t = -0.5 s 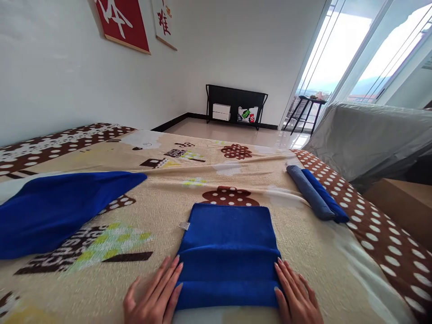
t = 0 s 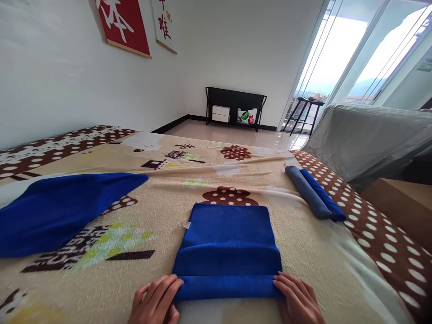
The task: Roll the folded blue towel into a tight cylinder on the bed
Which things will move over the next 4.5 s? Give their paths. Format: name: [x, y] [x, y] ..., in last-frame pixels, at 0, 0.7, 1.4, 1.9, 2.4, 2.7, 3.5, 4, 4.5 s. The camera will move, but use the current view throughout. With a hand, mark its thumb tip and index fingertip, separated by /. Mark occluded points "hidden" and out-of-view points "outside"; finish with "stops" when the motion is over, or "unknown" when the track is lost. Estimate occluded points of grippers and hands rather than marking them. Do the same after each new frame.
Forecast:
folded blue towel with white tag: [228, 252] [227, 257] [226, 254] [226, 254] [226, 253] [228, 256] [225, 269] [226, 268] [226, 265]
right hand: [287, 296]/[275, 284] [256, 291]/[244, 274] [249, 285]/[249, 262] [241, 276]/[242, 255] [238, 274]/[237, 253] [280, 280]/[279, 259] [269, 294]/[255, 274] [265, 287]/[266, 264] [263, 271]/[264, 251]

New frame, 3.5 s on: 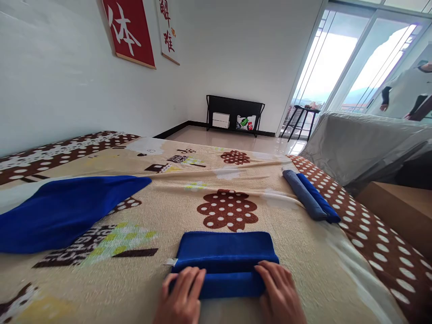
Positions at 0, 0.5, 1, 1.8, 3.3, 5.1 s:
folded blue towel with white tag: [225, 265] [226, 263] [226, 261] [227, 259] [225, 270] [226, 248]
left hand: [194, 288]/[207, 270] [186, 282]/[195, 262] [188, 269]/[194, 251] [210, 253]/[215, 235] [197, 270]/[198, 247] [188, 250]/[202, 236]
right hand: [266, 288]/[253, 269] [263, 281]/[263, 260] [260, 267]/[262, 249] [244, 253]/[244, 237] [254, 271]/[258, 249] [255, 259]/[251, 237]

